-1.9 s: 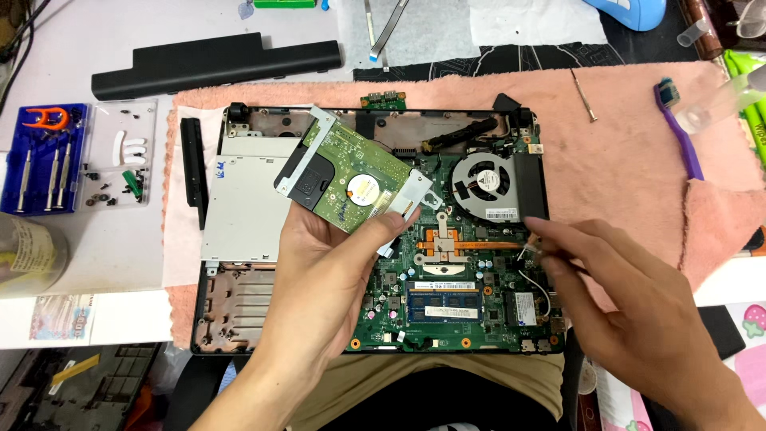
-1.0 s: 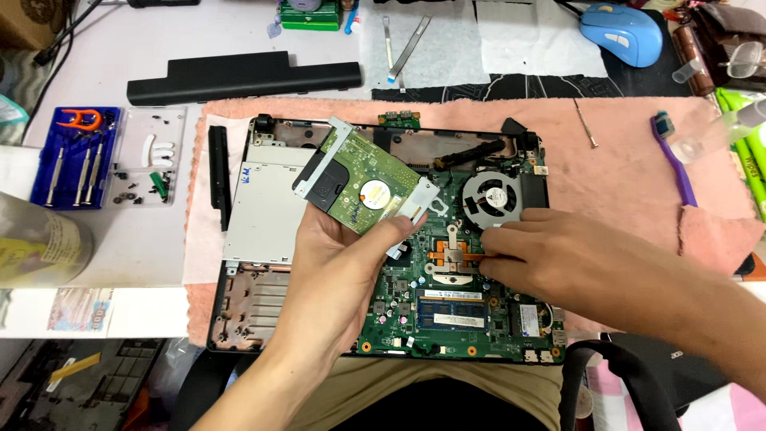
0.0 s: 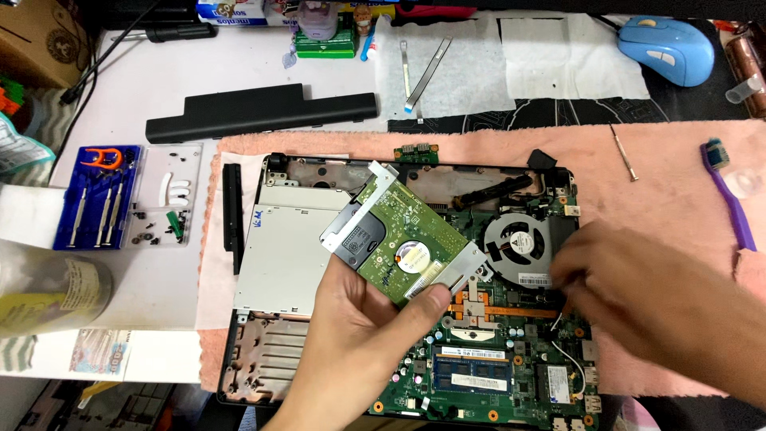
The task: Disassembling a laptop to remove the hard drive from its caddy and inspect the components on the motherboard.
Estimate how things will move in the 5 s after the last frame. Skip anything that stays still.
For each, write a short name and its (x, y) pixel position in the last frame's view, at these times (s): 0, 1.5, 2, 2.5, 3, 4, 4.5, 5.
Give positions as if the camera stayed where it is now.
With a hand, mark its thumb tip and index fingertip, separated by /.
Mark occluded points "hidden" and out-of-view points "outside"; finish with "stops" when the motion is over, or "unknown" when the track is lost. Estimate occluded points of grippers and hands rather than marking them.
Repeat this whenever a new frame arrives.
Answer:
hard drive with green circuit board: (401, 243) (413, 250) (418, 246) (421, 245) (423, 246) (429, 256) stops
wide metal bracket with loop tab: (458, 271) (476, 284) (478, 280) (482, 286) (483, 289) (490, 295) (484, 295) (482, 295)
narrow metal bracket: (359, 207) (372, 212) (373, 209) (376, 206) (380, 207) (382, 215) (380, 216) (386, 217)
small precision screwdriver: (559, 316) (627, 247) (631, 245) (633, 245) (647, 239) (582, 261) (578, 262) (574, 259)
left hand: (439, 289)/(393, 255) (456, 300)/(422, 232) (445, 298)/(417, 220) (445, 306)/(415, 241) (445, 304)/(419, 255) (453, 309)/(424, 245) (450, 307)/(430, 255) (406, 277)/(415, 273)
right hand: (568, 294)/(550, 286) (622, 250)/(625, 243) (625, 250)/(622, 245) (626, 248)/(624, 242) (633, 245)/(639, 236) (547, 275)/(533, 269) (538, 278)/(527, 268) (534, 271)/(530, 261)

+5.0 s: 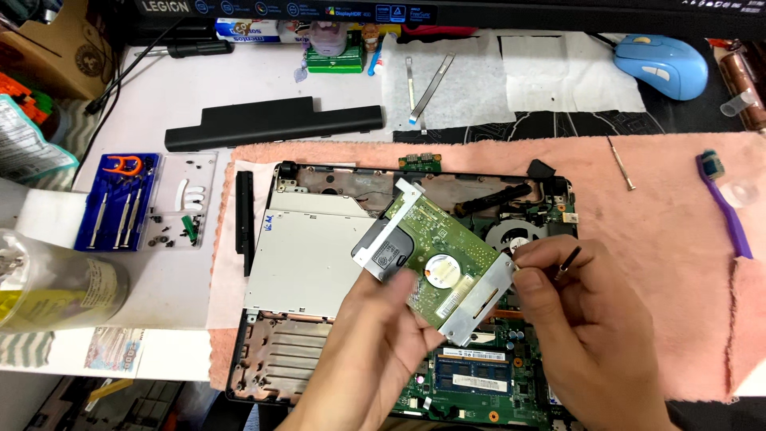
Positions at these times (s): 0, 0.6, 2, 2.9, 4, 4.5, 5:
hard drive with green circuit board: (431, 261) (456, 339) (442, 327) (452, 331) (409, 287) (404, 287) (424, 302)
wide metal bracket with loop tab: (479, 299) (519, 312) (500, 275) (461, 285) (413, 235) (407, 233) (427, 249)
narrow metal bracket: (388, 224) (400, 359) (418, 374) (434, 385) (400, 337) (398, 336) (415, 360)
small precision screwdriver: (567, 265) hidden (491, 205) (443, 227) (486, 146) (483, 205) (514, 219)
left hand: (406, 281)/(415, 279) (400, 270)/(479, 289) (418, 272)/(493, 269) (449, 287)/(477, 277) (398, 237)/(430, 221) (398, 236)/(436, 222) (415, 257)/(451, 237)
right hand: (528, 276)/(525, 267) (514, 260)/(515, 276) (483, 235)/(484, 256) (429, 250)/(435, 270) (476, 161)/(482, 170) (458, 223)/(437, 221) (480, 246)/(458, 237)

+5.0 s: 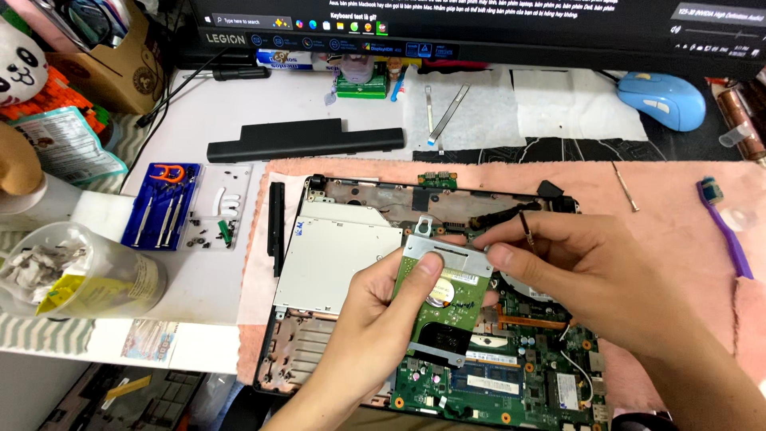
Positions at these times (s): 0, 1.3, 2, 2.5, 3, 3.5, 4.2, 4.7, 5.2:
hard drive with green circuit board: (444, 302) (426, 277) (400, 253) (393, 249) (389, 251) (387, 249) (380, 247) (375, 237) (386, 172)
wide metal bracket with loop tab: (448, 254) (509, 251) stops
narrow metal bracket: (436, 354) (423, 329) (400, 300) (395, 302) (393, 304) (392, 300) (392, 297) (389, 282) (396, 216)
small precision screwdriver: (527, 230) (567, 232) (515, 302) (467, 300) (465, 299) (467, 295) (437, 281) (445, 273) (468, 213)
left hand: (438, 259)/(469, 244) (364, 226)/(453, 222) (363, 232)/(421, 214) (351, 233)/(390, 188) (347, 236)/(383, 182) (340, 229)/(381, 184) (337, 242)/(367, 184) (328, 227)/(375, 190) (349, 148)/(401, 132)
right hand: (495, 254)/(475, 246) (539, 251)/(539, 239) (513, 320)/(491, 288) (472, 313)/(461, 302) (471, 312)/(460, 305) (472, 309)/(466, 306) (481, 300)/(463, 298) (434, 289)/(475, 295) (465, 219)/(438, 217)

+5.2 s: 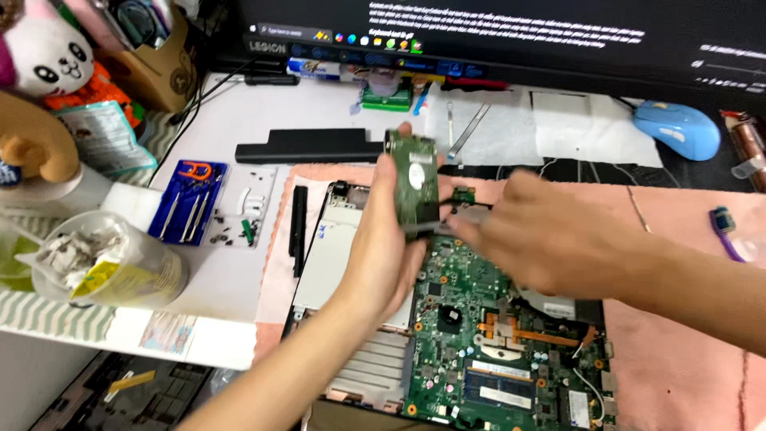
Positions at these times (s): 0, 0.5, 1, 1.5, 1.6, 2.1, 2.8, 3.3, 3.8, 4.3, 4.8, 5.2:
hard drive with green circuit board: (414, 184) (492, 125) (481, 150) (490, 156) (488, 157) (488, 155) (466, 150) (465, 157) (474, 162) (479, 165) (479, 162) (483, 167)
narrow metal bracket: (421, 227) (479, 172) (479, 187) (489, 191) (488, 191) (486, 189) (467, 184) (465, 193) (468, 201) (472, 207) (477, 205) (479, 212)
small precision screwdriver: (490, 229) (512, 178) (507, 190) (515, 195) (514, 194) (533, 193) (500, 201) (559, 194) (527, 200) (535, 208) (544, 214) (550, 218)
left hand: (383, 160)/(430, 147) (487, 90)/(499, 84) (462, 120)/(486, 126) (476, 128)/(495, 129) (473, 128)/(499, 139) (473, 126)/(495, 135) (448, 120)/(474, 132) (442, 128)/(468, 121) (449, 134)/(473, 113) (452, 139)/(477, 114) stops
right hand: (486, 234)/(459, 231) (512, 186)/(528, 203) (520, 194)/(510, 183) (523, 197)/(542, 207) (521, 203)/(524, 204) (521, 200)/(527, 194) (545, 201)/(500, 202) (524, 197)/(517, 187) (502, 201)/(498, 204) (509, 210)/(504, 218) (513, 215)/(537, 231) (518, 220)/(529, 232)

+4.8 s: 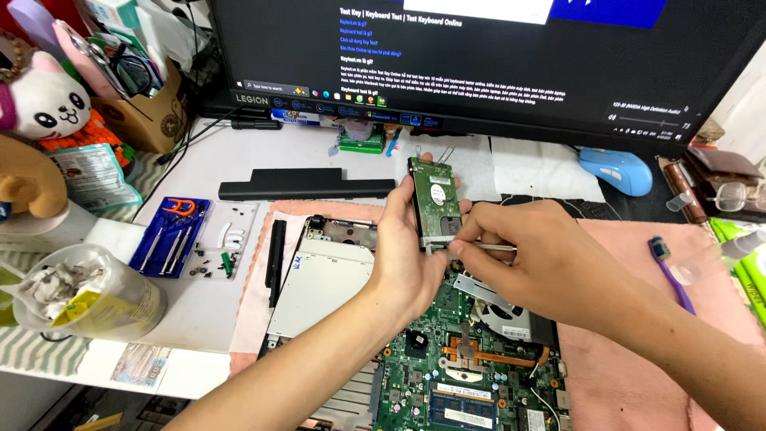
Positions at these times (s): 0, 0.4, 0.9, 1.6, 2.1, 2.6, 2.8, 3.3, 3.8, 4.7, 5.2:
hard drive with green circuit board: (437, 201) (440, 206) (446, 205) (448, 193) (446, 194) (433, 201) (431, 203) (430, 200) (444, 185) (421, 233) (395, 225)
narrow metal bracket: (437, 239) (439, 245) (452, 246) (454, 233) (444, 228) (439, 230) (434, 233) hidden hidden hidden (392, 258)
small precision screwdriver: (491, 247) (495, 250) (462, 255) hidden hidden (466, 219) (463, 223) (455, 218) hidden hidden (480, 226)
left hand: (408, 180)/(432, 159) (409, 184)/(435, 162) (421, 181)/(443, 152) (431, 172)/(451, 163) (423, 170)/(457, 170) (409, 178)/(433, 176) (406, 183)/(436, 179) (407, 180)/(439, 169) (437, 181)/(460, 193) (414, 186)/(436, 190) (371, 198)/(416, 197)
right hand: (464, 248)/(485, 262) (468, 252)/(478, 263) (467, 250)/(474, 282) (460, 219)/(493, 257) (454, 229)/(493, 231) (462, 223)/(478, 216) (451, 232)/(457, 231) (435, 239)/(441, 250) (466, 219)/(468, 232) (446, 236)/(427, 213) (473, 234)/(474, 234)

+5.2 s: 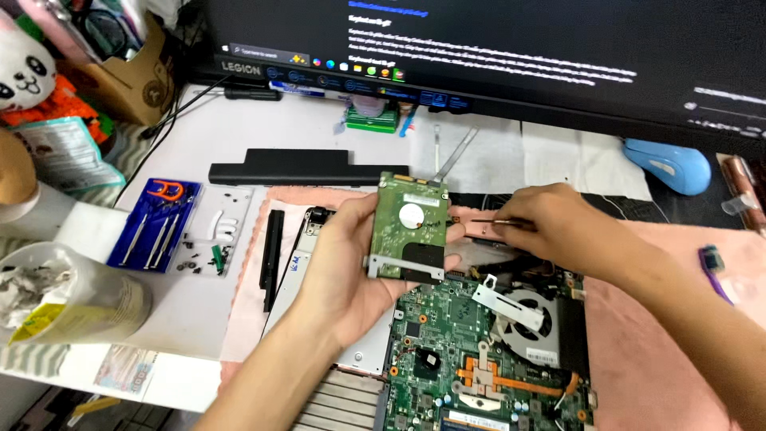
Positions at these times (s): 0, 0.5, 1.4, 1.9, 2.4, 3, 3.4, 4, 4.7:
hard drive with green circuit board: (409, 226) (423, 272) (456, 326) (468, 344) (467, 352) (497, 379) (509, 396) (513, 412) (495, 407)
narrow metal bracket: (405, 266) (433, 318) (469, 374) (546, 403) (510, 409) (542, 367) (518, 379) (517, 377) (497, 365)
small precision screwdriver: (505, 221) (498, 313) (575, 364) (704, 421) (591, 406) (639, 383) (647, 394) (666, 423) (638, 399)
left hand: (382, 195)/(436, 193) (374, 249)/(427, 208) (404, 316)/(435, 251) (498, 407)/(459, 268) (509, 391)/(476, 290) outside/(504, 311) (516, 401)/(524, 333) (499, 387)/(533, 347) (482, 358)/(506, 375)
right hand: (497, 231)/(497, 230) (469, 324)/(466, 342) (522, 375)/(518, 365) (606, 415)/(615, 416) (505, 417)/(493, 385) (550, 375)/(545, 367) (564, 372)/(543, 347) (567, 382)/(568, 361) (552, 378)/(546, 360)

